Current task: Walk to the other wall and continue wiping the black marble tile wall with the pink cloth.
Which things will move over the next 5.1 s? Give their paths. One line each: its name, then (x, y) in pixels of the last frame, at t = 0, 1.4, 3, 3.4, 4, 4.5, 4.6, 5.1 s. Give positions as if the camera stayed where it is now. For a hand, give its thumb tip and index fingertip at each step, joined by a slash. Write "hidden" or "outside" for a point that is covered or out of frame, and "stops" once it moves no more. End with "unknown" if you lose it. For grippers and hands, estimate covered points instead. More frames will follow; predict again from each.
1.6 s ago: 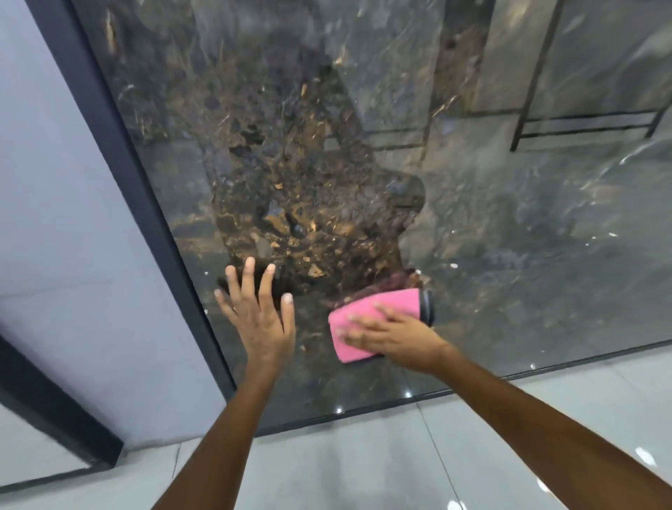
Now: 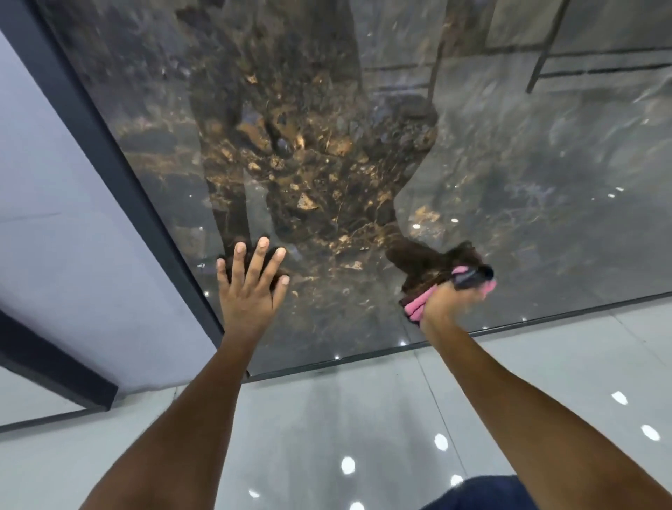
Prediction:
pink cloth with dark edging: (449, 291) outside (490, 255) (506, 256) (528, 257) (637, 56) (629, 68) outside
left hand: (286, 271)/(276, 242) (509, 40)/outside (436, 230)/(448, 190) (422, 253)/(430, 223) (422, 250)/(433, 221) (570, 25)/outside outside outside
right hand: (459, 269)/(467, 267) (667, 80)/outside (477, 265)/(510, 236) unknown

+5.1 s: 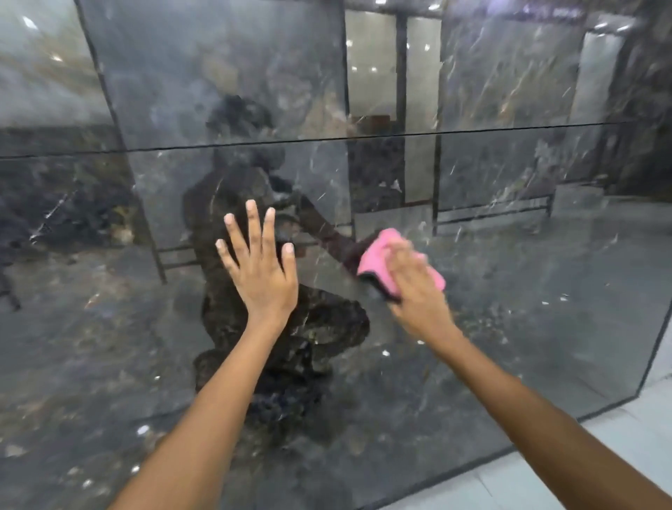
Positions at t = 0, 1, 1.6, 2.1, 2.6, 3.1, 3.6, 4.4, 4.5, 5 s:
pink cloth with dark edging: (397, 266) (338, 312) (371, 303) (347, 390) (366, 416) (380, 456) (376, 472) (463, 260) (403, 277) (456, 224)
left hand: (283, 244)/(259, 210) (245, 287)/(221, 257) (246, 312)/(226, 283) (249, 341)/(228, 311) (254, 378)/(237, 354) (253, 383)/(240, 358) (254, 386)/(240, 362) (321, 274)/(301, 246) (320, 273)/(301, 243) (354, 231)/(339, 202)
right hand: (400, 283)/(401, 239) (355, 307)/(317, 293) (378, 302)/(361, 265) (365, 395)/(324, 390) (377, 418)/(341, 405) (385, 454)/(353, 457) (393, 479)/(373, 483) (440, 273)/(457, 235) (397, 308)/(387, 263) (438, 258)/(439, 212)

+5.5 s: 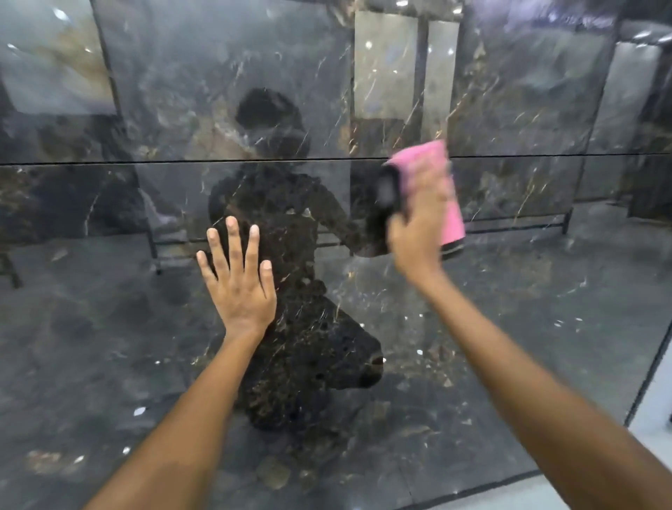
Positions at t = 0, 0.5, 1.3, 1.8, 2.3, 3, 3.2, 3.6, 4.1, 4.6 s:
pink cloth with dark edging: (424, 200) (434, 233) (381, 286) (419, 304) (379, 372) (424, 452) (372, 463) (434, 366) (510, 272) (496, 232)
left hand: (262, 256)/(245, 223) (272, 267)/(247, 234) (280, 302)/(255, 274) (281, 319)/(259, 291) (287, 370)/(273, 344) (296, 438)/(288, 416) (294, 441)/(288, 419) (329, 409)/(326, 382) (321, 265)/(311, 232) (322, 267)/(310, 233)
right hand: (401, 218)/(409, 171) (400, 272)/(406, 220) (374, 301)/(358, 270) (411, 320)/(399, 288) (366, 391)/(354, 364) (408, 440)/(428, 440) (355, 467)/(389, 443) (413, 373)/(446, 346) (475, 276)/(502, 247) (481, 234)/(508, 196)

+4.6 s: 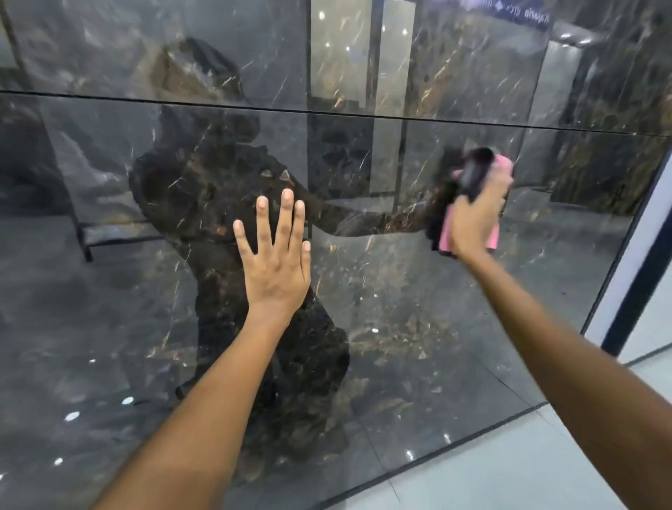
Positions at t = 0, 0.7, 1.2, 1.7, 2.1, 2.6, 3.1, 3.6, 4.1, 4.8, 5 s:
pink cloth with dark edging: (476, 203) (467, 210) (520, 173) (571, 230) (557, 241) (460, 364) (402, 391) (419, 390) (513, 332) (530, 285) (583, 221)
left hand: (302, 239)/(289, 200) (426, 184)/(402, 151) (413, 186)/(400, 151) (423, 216)/(406, 187) (420, 220)/(403, 192) (404, 311)/(401, 284) (387, 348)/(383, 322) (386, 355)/(384, 333) (455, 303)/(468, 279) (490, 235)/(492, 208) (519, 190)/(527, 158)
right hand: (463, 205)/(487, 167) (463, 234)/(466, 185) (508, 187)/(515, 142) (542, 240)/(562, 214) (551, 250)/(571, 225) (459, 361)/(440, 358) (411, 398)/(392, 399) (409, 404)/(394, 393) (506, 338)/(515, 310) (510, 297)/(527, 262) (574, 224)/(601, 196)

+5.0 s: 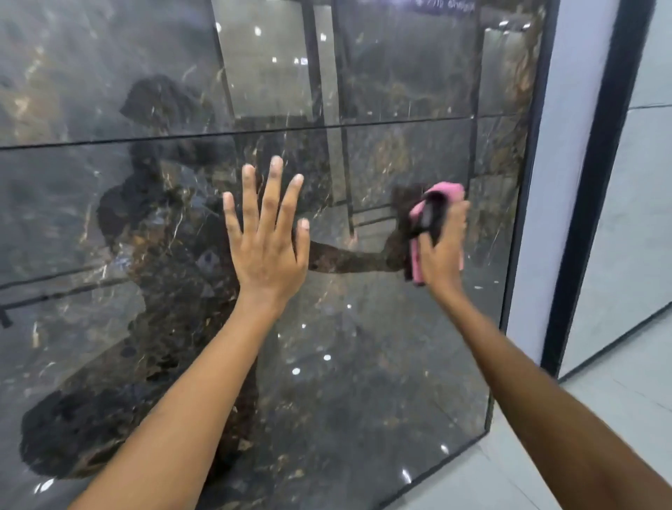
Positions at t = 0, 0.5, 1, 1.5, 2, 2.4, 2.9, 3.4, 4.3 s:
pink cloth with dark edging: (436, 231) (434, 170) (484, 164) (504, 177) (444, 208) (470, 275) (462, 355) (463, 277) (457, 376)
left hand: (295, 214)/(286, 171) (298, 207)/(283, 161) (375, 186)/(371, 139) (373, 191)/(370, 146) (360, 223)/(353, 182) (343, 298)/(339, 260) (346, 299)/(341, 265) (347, 302)/(339, 267) (339, 315)/(334, 282)
right hand: (426, 237)/(450, 198) (434, 174)/(448, 128) (479, 160)/(503, 118) (501, 179)/(521, 160) (423, 216)/(439, 172) (470, 253)/(485, 246) (460, 330)/(466, 341) (444, 277)/(473, 251) (455, 339)/(469, 337)

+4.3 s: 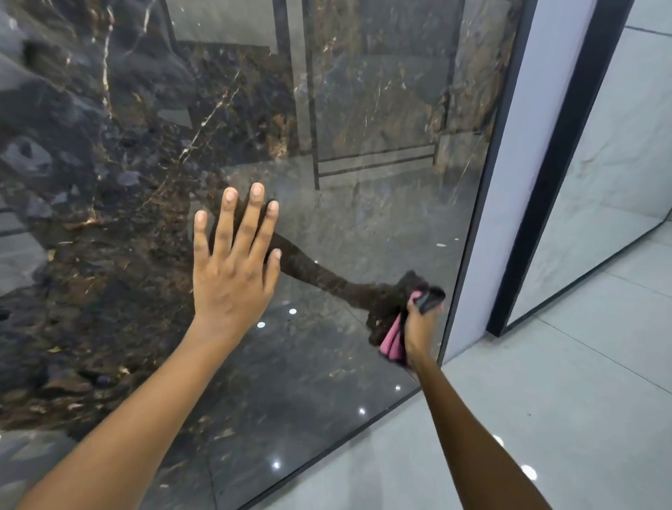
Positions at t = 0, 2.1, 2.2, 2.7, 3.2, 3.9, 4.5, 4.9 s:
pink cloth with dark edging: (410, 326) (414, 328) (422, 341) (319, 443) (278, 378) (312, 375) (346, 432) (350, 395)
left hand: (267, 254)/(258, 209) (274, 373)/(268, 349) (275, 373)/(269, 350) (271, 374)/(267, 346) (145, 378)/(109, 350) (154, 418)/(133, 388) (156, 417)/(131, 394) (172, 410)/(149, 380)
right hand: (410, 287)/(426, 286) (408, 320)/(434, 321) (418, 333)/(431, 335) (326, 426)/(328, 430) (264, 397)/(268, 357) (312, 388)/(285, 378) (343, 412)/(346, 423) (347, 380)/(357, 379)

